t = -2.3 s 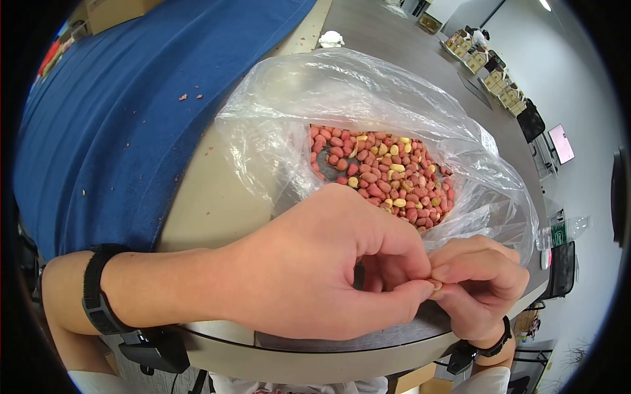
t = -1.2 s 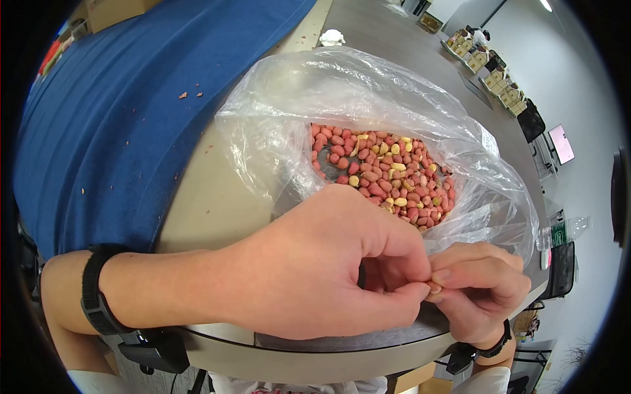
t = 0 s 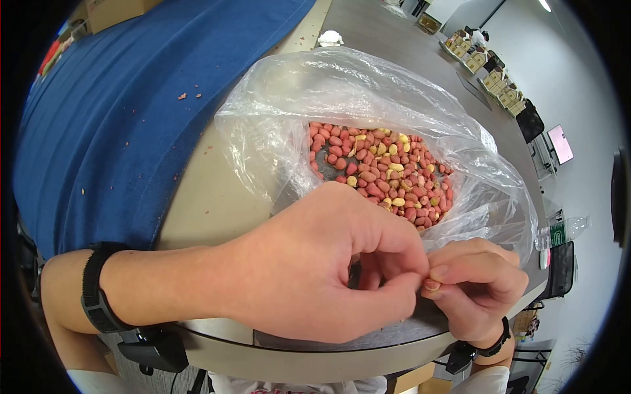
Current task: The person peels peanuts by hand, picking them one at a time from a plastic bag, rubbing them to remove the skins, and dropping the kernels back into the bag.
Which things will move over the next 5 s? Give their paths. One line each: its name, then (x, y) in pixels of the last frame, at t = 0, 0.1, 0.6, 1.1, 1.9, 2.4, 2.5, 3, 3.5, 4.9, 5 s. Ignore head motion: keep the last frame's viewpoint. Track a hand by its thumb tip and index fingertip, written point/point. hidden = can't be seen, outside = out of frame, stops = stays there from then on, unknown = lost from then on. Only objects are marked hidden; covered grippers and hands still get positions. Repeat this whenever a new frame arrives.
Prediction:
peanut kernel: (432, 285) (431, 280) (427, 282) (423, 282) (420, 288) (416, 284) (416, 285) (421, 282) (416, 282) (427, 294) (427, 294)
left hand: (408, 296)/(419, 286) (408, 296)/(419, 287) (409, 295)/(413, 285) (406, 295)/(412, 285) (399, 295)/(411, 282) (400, 291)/(410, 277) (400, 292)/(409, 279) (405, 294)/(409, 284) (401, 287)/(407, 283) (399, 301)/(411, 295) (402, 302)/(411, 295)
right hand: (421, 284)/(431, 268) (418, 284)/(430, 269) (415, 283)/(427, 270) (414, 281)/(425, 271) (414, 281)/(426, 278) (415, 276)/(422, 274) (414, 277)/(422, 276) (415, 279)/(424, 275) (413, 279)/(420, 272) (414, 293)/(426, 279) (414, 293)/(426, 279)

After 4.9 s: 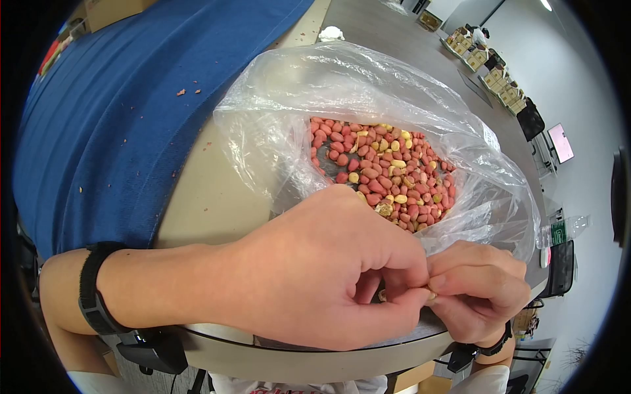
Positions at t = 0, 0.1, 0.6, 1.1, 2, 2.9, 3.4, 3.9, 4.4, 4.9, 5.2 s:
peanut kernel: (431, 294) (431, 294) (428, 299) (432, 297) (428, 291) (429, 294) (426, 291) (423, 288) (417, 288) (424, 285) (427, 281)
left hand: (403, 301)/(414, 294) (405, 301)/(414, 294) (402, 300)/(412, 297) (401, 303)/(412, 297) (396, 285)/(416, 282) (394, 290)/(416, 288) (389, 283)/(411, 284) (390, 282)/(408, 278) (388, 279)/(402, 277) (390, 262)/(400, 260) (386, 265)/(393, 260)

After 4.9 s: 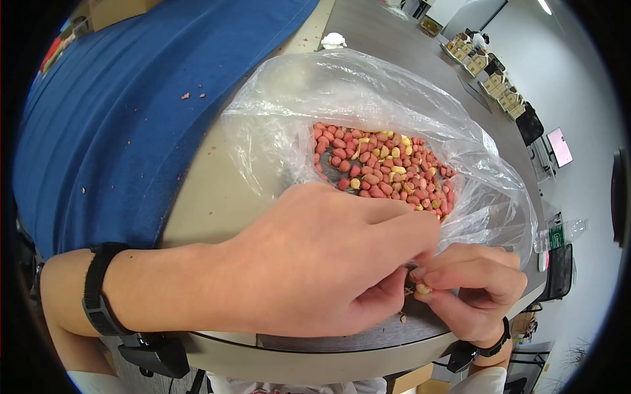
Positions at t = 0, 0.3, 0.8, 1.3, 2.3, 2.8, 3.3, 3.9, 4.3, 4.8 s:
peanut kernel: (423, 288) (426, 284) (424, 281) (425, 277) (426, 274) (426, 273) (430, 272) (431, 269) (424, 280) (426, 280)
left hand: (391, 266)/(400, 263) (386, 268)/(393, 263) (399, 275)/(412, 270) (405, 279)/(410, 272) (408, 280)/(417, 267) (409, 280)/(413, 270) (411, 281)/(411, 274) (415, 275)/(419, 264) (403, 280)/(407, 276) (407, 286)/(408, 279)
right hand: (417, 287)/(427, 278) (421, 284)/(432, 272) (419, 281)/(431, 268) (422, 275)/(433, 262) (426, 272)/(432, 260) (425, 275)/(430, 258) (421, 274)/(428, 253) (424, 273)/(434, 247) (414, 281)/(426, 263) (413, 283)/(427, 267)

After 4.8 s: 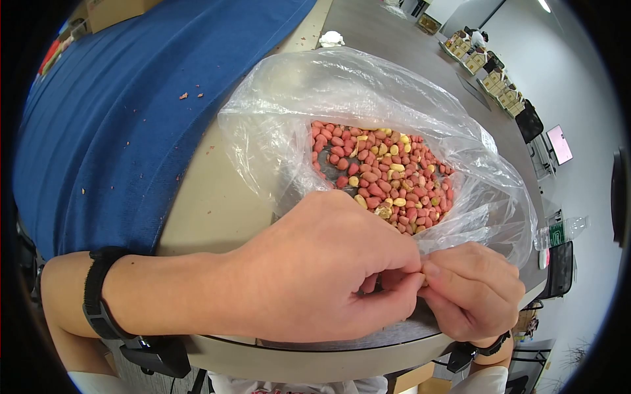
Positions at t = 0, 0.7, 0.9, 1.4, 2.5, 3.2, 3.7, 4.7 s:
peanut kernel: (424, 280) (424, 279) (425, 277) (427, 293) stops
left hand: (405, 285)/(407, 278) (401, 281)/(404, 279) (408, 290)/(404, 282) (404, 298)/(412, 294) (404, 300)/(417, 295) (406, 303)/(415, 296) (404, 303)/(418, 294) (429, 293)/(425, 284)
right hand: (411, 282)/(425, 266) (410, 283)/(427, 262) (412, 283)/(428, 262) (407, 299)/(430, 275) (410, 299)/(435, 282) (411, 297)/(434, 282) (413, 295)/(433, 281) (419, 289)/(438, 279)

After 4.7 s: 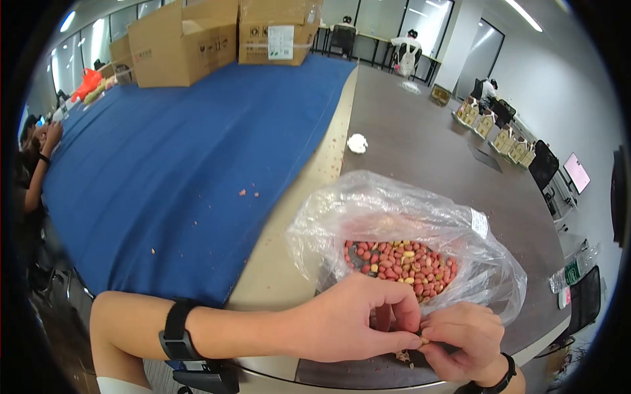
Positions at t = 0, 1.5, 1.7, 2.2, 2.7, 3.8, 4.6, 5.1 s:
peanut kernel: (424, 340) (420, 336) (420, 334) (418, 334) (413, 330) (417, 331) (415, 333) (410, 338)
left hand: (419, 340)/(418, 335) (414, 345)/(418, 333) (412, 344)/(417, 330) (408, 339)/(417, 327) (404, 334)/(408, 326) (406, 333)/(413, 324) (402, 336)/(410, 327) (399, 336)/(405, 330)

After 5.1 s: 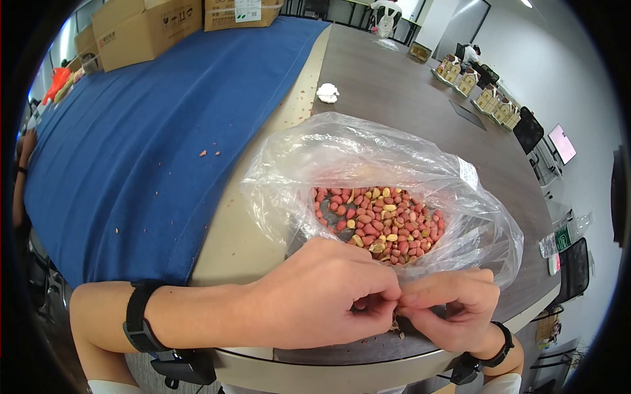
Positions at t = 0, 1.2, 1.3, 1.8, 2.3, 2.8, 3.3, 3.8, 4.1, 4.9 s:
peanut kernel: (398, 306) (404, 301) (404, 301) (401, 303) (401, 304) (402, 304) (405, 298) (397, 305) (400, 300) (404, 295)
right hand: (408, 304)/(407, 298) (410, 302)/(412, 295) (410, 301)/(412, 294) (408, 305)/(411, 298) (407, 305)/(412, 298) (408, 305)/(409, 300) (411, 300)/(415, 291) (399, 307)/(405, 301) (403, 304)/(409, 297) (405, 295)/(408, 282)

